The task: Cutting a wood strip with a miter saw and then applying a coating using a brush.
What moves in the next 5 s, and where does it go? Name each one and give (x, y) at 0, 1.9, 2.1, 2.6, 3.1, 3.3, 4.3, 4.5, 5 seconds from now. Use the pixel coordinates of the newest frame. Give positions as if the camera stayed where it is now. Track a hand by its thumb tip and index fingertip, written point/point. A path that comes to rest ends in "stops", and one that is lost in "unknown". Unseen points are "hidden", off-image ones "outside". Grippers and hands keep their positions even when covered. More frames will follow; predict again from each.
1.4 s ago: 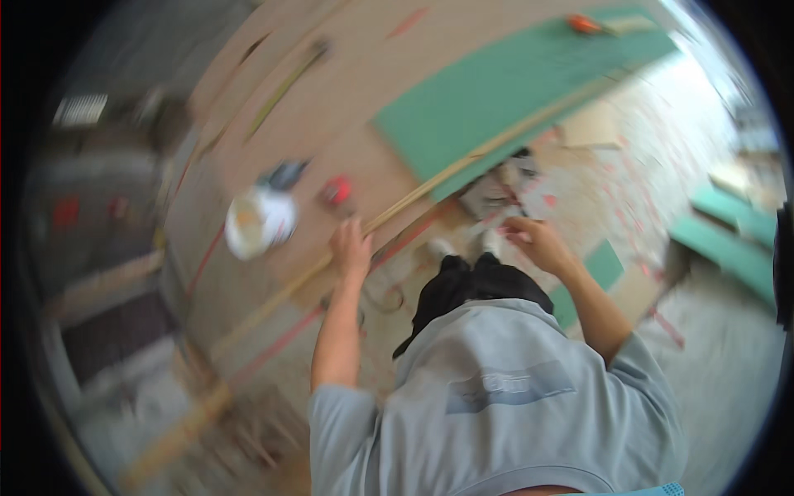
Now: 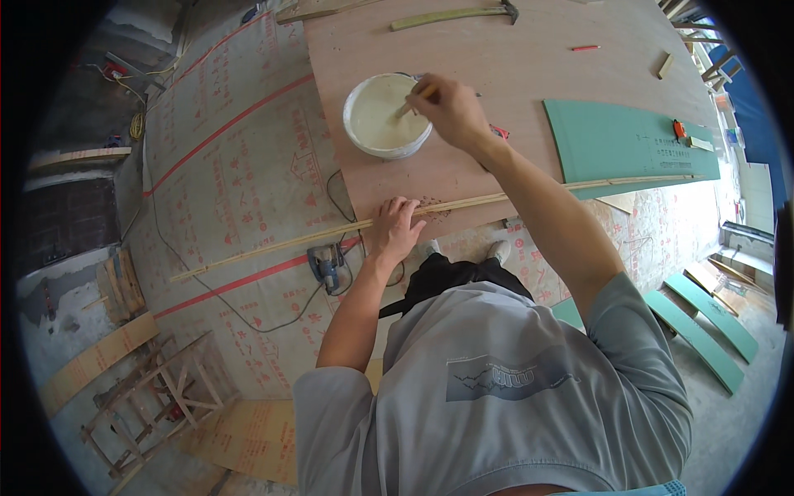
paint brush with wooden handle: (416, 99) (690, 219) (692, 200) (694, 197) (696, 196) (684, 197) (704, 192) (708, 190) (715, 189)
long thin wood strip: (440, 207) (538, 185) (541, 178) (529, 178) (524, 177) (522, 178) stops
left hand: (422, 222)/(416, 203) (523, 202)/(529, 176) (525, 190)/(525, 176) (511, 191)/(509, 182) (504, 192)/(504, 183) (502, 193)/(502, 184) stops
right hand: (411, 99)/(419, 97) (690, 232)/(688, 223) (693, 209)/(690, 202) (694, 203)/(691, 199) (696, 201)/(692, 197) (689, 202)/(684, 198) (706, 196)/(702, 193) (709, 194)/(705, 192) (717, 193)/(713, 190)

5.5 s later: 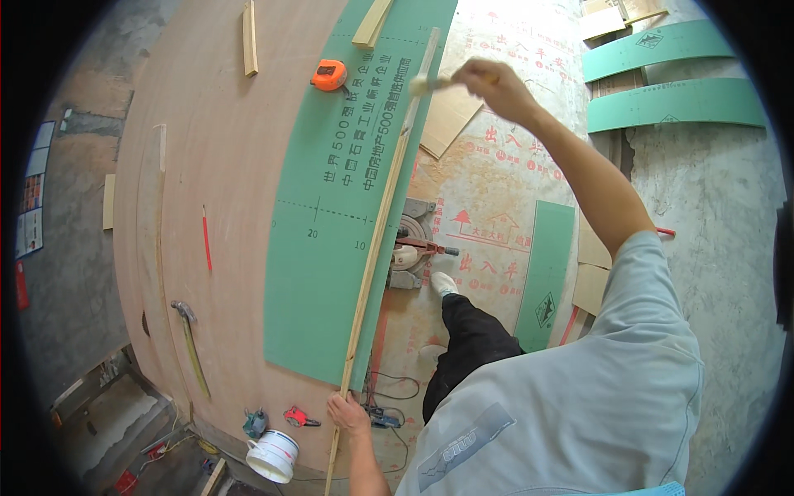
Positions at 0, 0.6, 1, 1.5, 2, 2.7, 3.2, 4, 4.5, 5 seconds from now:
paint brush with wooden handle: (449, 82) (440, 119) (448, 78) (445, 109) (436, 177) (414, 219) (421, 220) (452, 74) (456, 30) (280, 377)
long thin wood strip: (350, 356) (350, 355) (350, 353) (349, 353) (347, 351) (347, 353) (349, 351) (346, 354) (351, 355) (349, 372)
right hand: (460, 74)/(455, 75) (456, 113)/(449, 116) (458, 79)/(452, 81) (459, 108)/(453, 107) (451, 175)/(443, 171) (432, 214)/(422, 207) (437, 211)/(430, 203) (465, 77)/(455, 76) (469, 29)/(463, 26) (291, 375)/(284, 367)

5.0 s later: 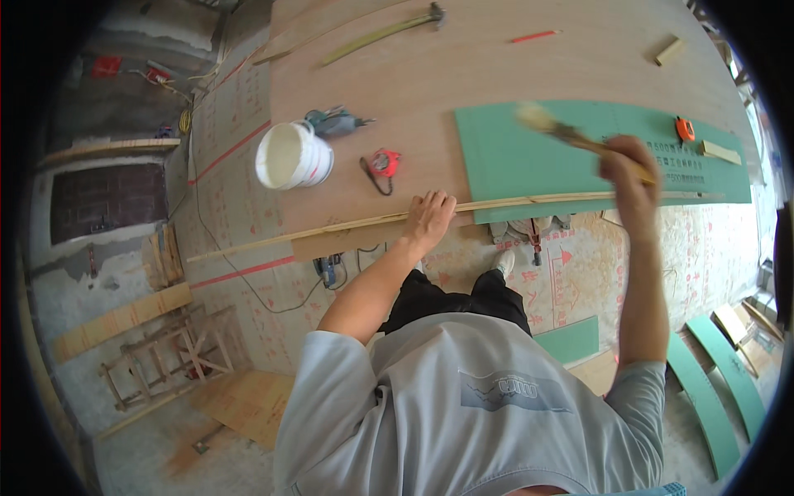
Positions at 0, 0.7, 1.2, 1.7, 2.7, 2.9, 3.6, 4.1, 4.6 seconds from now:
paint brush with wooden handle: (583, 141) (197, 195) (150, 221) (98, 266) (528, 246) (511, 246) (633, 233) (370, 186) (180, 268)
long thin wood strip: (465, 206) (378, 224) (378, 224) (395, 225) (408, 217) (410, 215) (412, 214) (407, 218) (333, 236)
left hand: (450, 214)/(448, 206) (359, 233)/(356, 222) (373, 232)/(369, 225) (379, 234)/(374, 226) (383, 235)/(383, 213) (385, 233)/(385, 214) (380, 228)/(383, 214) (394, 237)/(390, 220) (266, 319)/(261, 315)
right hand: (612, 157)/(604, 147) (294, 155)/(308, 151) (339, 137)/(333, 141) (347, 143)/(336, 151) (566, 239)/(564, 232) (539, 240)/(538, 233) (605, 226)/(602, 217) (503, 176)/(501, 166) (322, 150)/(322, 142)

